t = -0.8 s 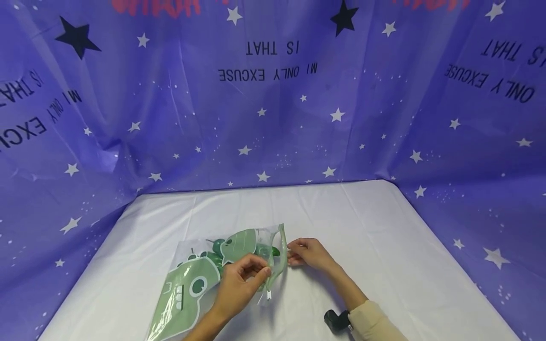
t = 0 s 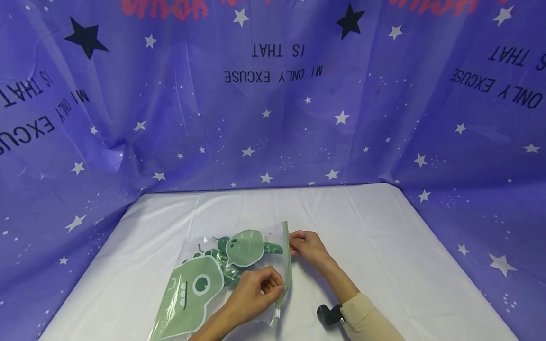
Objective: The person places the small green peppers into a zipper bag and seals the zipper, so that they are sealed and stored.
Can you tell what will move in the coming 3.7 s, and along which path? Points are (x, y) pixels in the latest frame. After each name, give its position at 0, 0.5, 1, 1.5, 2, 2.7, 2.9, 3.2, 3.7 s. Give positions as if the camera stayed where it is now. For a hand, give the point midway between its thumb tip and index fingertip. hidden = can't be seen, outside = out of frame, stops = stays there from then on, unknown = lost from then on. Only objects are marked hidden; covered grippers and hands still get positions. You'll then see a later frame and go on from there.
clear zipper bag with green dinosaur print: (224, 280) (237, 258) (239, 256) (250, 249) stops
small green pepper: (272, 248) (282, 235) (283, 235) (292, 226) (295, 231) (289, 239) stops
left hand: (281, 290) (281, 287) (282, 318) (278, 295) (282, 282) (288, 280) (289, 282) (288, 284) (284, 290)
right hand: (286, 240) (296, 231) (296, 229) (306, 222) (304, 248) (300, 284) (302, 282) (300, 278) (306, 256)

